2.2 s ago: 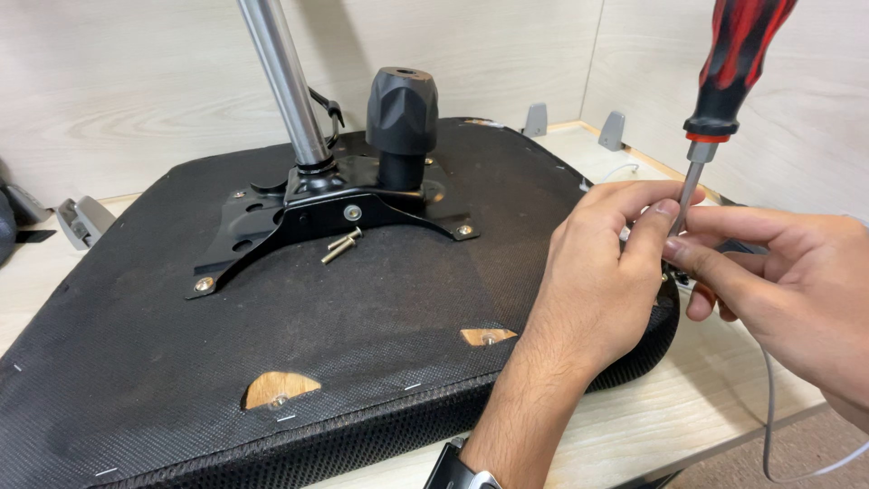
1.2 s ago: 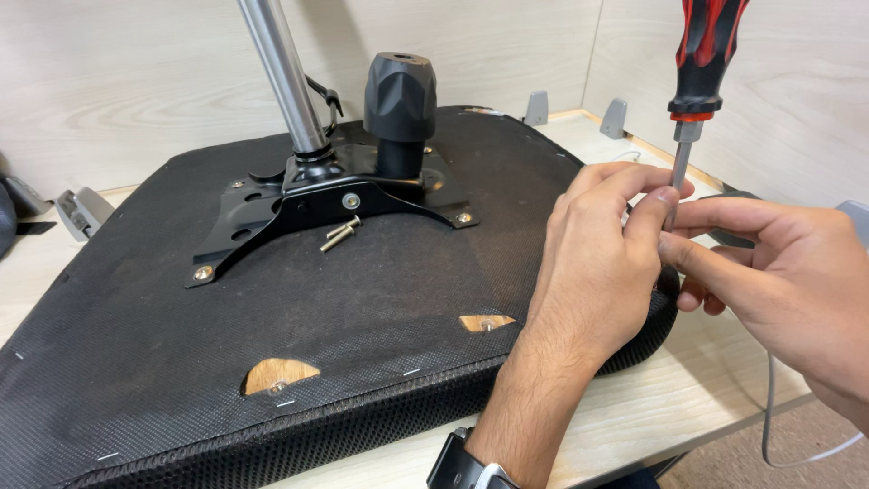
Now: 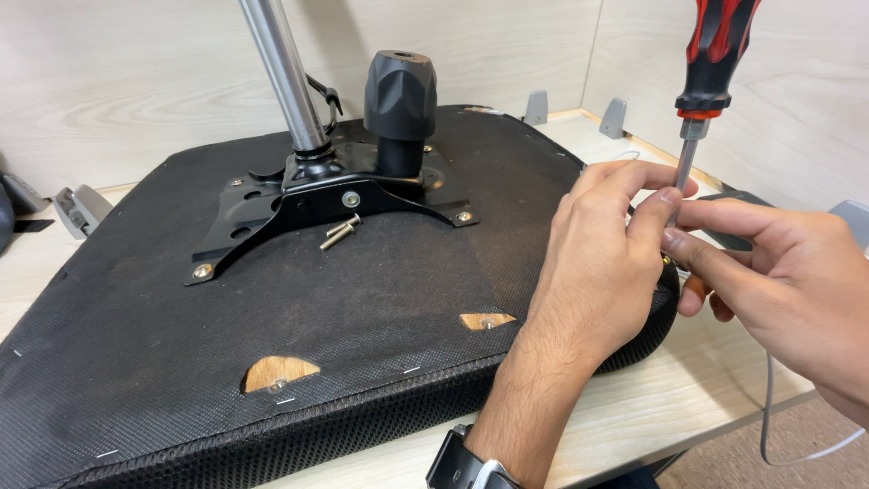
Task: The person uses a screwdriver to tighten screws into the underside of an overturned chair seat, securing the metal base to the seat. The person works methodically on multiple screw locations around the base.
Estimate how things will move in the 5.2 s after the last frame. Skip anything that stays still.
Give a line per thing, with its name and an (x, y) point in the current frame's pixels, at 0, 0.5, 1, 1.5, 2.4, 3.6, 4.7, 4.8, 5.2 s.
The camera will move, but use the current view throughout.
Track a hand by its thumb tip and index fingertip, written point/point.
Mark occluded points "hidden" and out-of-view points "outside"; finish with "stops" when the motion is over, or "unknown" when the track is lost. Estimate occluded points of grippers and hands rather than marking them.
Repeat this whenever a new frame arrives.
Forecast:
red and black screwdriver: (699, 110) (720, 111) (669, 110) (656, 112) (674, 117) (737, 117) (693, 111) (688, 112) (706, 117)
left hand: (665, 190)/(684, 185) (669, 191)/(688, 186) (669, 189)/(664, 186) (652, 181)/(676, 174) (670, 187)/(693, 174) (691, 201)/(698, 183) (675, 187)/(688, 172) (676, 194)/(678, 184) (691, 192)/(696, 178)
right hand: (671, 246)/(663, 228) (676, 251)/(670, 228) (669, 243)/(663, 229) (674, 244)/(653, 225) (671, 246)/(641, 247) (687, 238)/(668, 224) (677, 235)/(653, 217) (676, 232)/(644, 222) (669, 245)/(654, 225)

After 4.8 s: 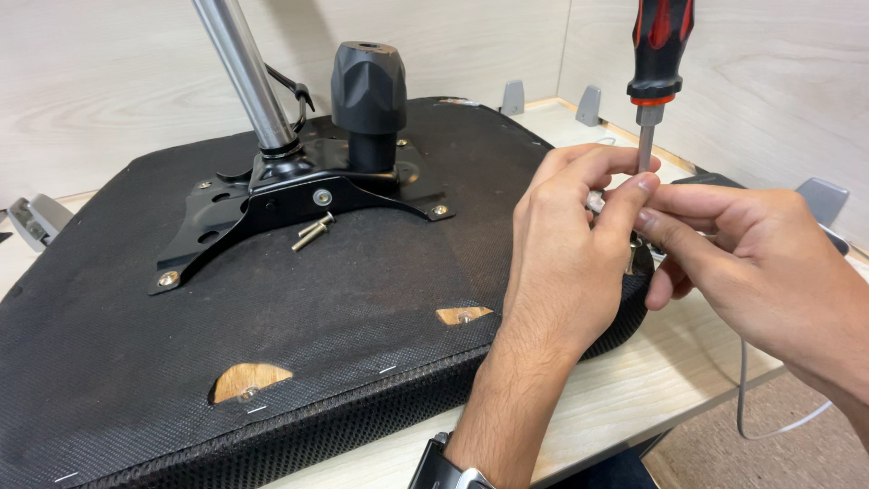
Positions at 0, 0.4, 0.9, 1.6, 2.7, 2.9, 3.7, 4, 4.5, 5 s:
red and black screwdriver: (653, 98) (671, 102) (697, 98) (620, 94) (684, 87) (689, 85) (668, 91) (658, 98) (683, 92) (661, 91)
left hand: (643, 181)/(646, 170) (657, 178)/(663, 164) (668, 188)/(659, 174) (625, 176)/(626, 162) (606, 247)/(617, 189) (609, 242)/(620, 190) (650, 170)/(665, 159) (667, 175)/(660, 159) (658, 172)/(677, 157) (647, 170)/(671, 156)
right hand: (648, 218)/(618, 210) (642, 231)/(628, 212) (648, 241)/(631, 221) (634, 217)/(613, 202) (645, 212)/(619, 199) (644, 215)/(624, 201) (646, 207)/(618, 197) (638, 217)/(631, 194) (645, 208)/(615, 190) (640, 212)/(622, 196)

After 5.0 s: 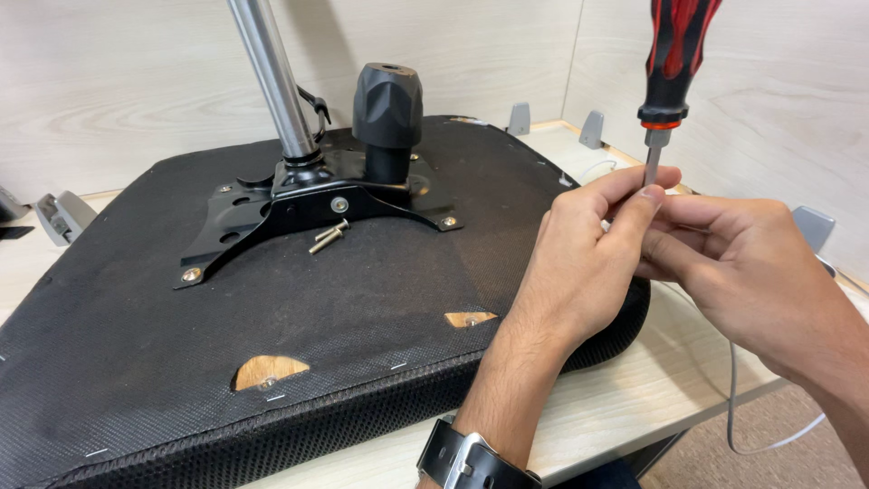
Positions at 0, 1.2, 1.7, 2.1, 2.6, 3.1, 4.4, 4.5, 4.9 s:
red and black screwdriver: (661, 121) (677, 117) (678, 119) (681, 119) (688, 118) (767, 170) (460, 102) (412, 97) (325, 114)
left hand: (648, 192)/(670, 180) (656, 198)/(666, 187) (656, 203)/(673, 180) (656, 201)/(671, 188) (658, 197)/(677, 174) (668, 210)/(678, 197) (450, 184)/(480, 194) (408, 183)/(439, 191) (337, 189)/(365, 197)
right hand: (640, 231)/(624, 215) (656, 234)/(630, 222) (659, 230)/(645, 208) (658, 230)/(634, 217) (659, 232)/(633, 224) (649, 237)/(629, 228) (602, 283)/(585, 265) (590, 245)/(574, 242) (395, 220)/(388, 207)

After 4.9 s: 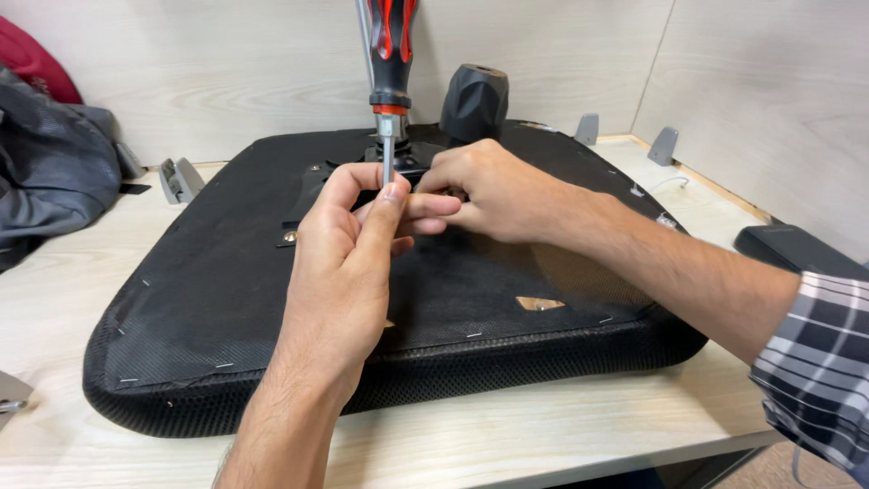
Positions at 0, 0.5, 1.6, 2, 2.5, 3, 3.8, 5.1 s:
red and black screwdriver: (390, 107) (469, 85) (496, 106) (494, 114) (497, 115) (496, 114) (487, 112) (486, 112)
left hand: (395, 176)/(417, 185) (456, 152)/(470, 167) (495, 163)/(491, 173) (497, 162)/(494, 166) (498, 175)/(500, 179) (493, 184)/(476, 189) (483, 175)/(491, 179) (481, 171)/(496, 166)
right hand: (434, 213)/(428, 200) (477, 97)/(465, 102) (494, 113)/(492, 101) (489, 128)/(493, 107) (493, 133)/(492, 112) (494, 129)/(498, 98) (488, 134)/(493, 91) (485, 140)/(495, 100)

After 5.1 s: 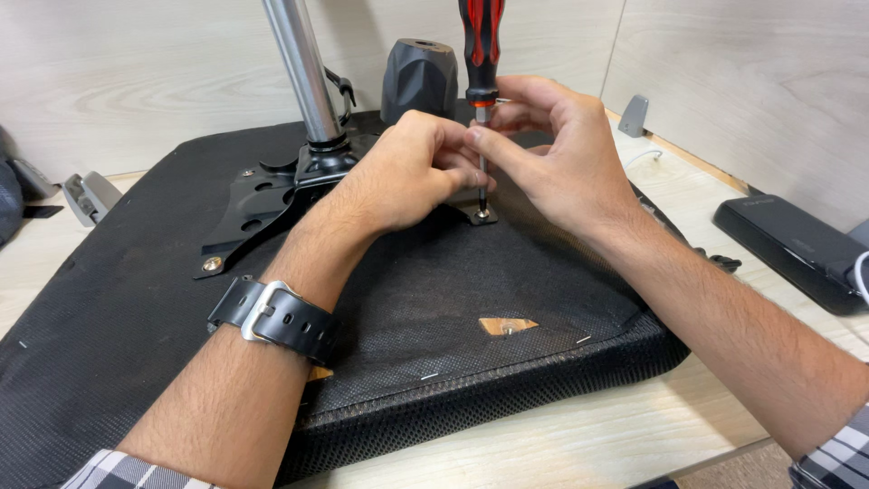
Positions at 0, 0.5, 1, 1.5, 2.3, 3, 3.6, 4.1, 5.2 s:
red and black screwdriver: (482, 102) (482, 99) (463, 110) (471, 105) (501, 100) (494, 101) (482, 93) (491, 94) (490, 92)
left hand: (477, 170)/(495, 164) (476, 174)/(494, 160) (477, 183)/(475, 177) (487, 185)/(487, 182) (491, 179)/(488, 177) (489, 181)/(479, 171) stops
right hand: (482, 135)/(492, 87) (487, 141)/(487, 101) (472, 150)/(480, 136) (476, 140)/(482, 138) (482, 138)/(492, 119) (480, 141)/(487, 112) (476, 147)/(488, 114) (485, 137)/(486, 121) (490, 132)/(493, 108)

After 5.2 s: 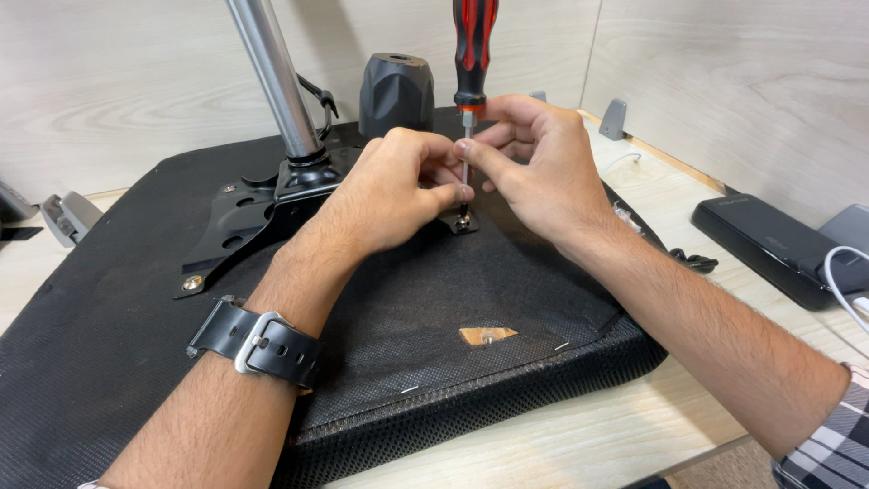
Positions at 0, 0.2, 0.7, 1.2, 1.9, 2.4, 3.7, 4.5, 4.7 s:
right hand: (471, 145)/(474, 121) (468, 144)/(472, 115) (467, 151)/(469, 124) (462, 153)/(464, 130) (458, 151)/(457, 126) (459, 149)/(461, 131) (465, 145)/(465, 131) (463, 151)/(464, 128) (454, 159)/(460, 126)

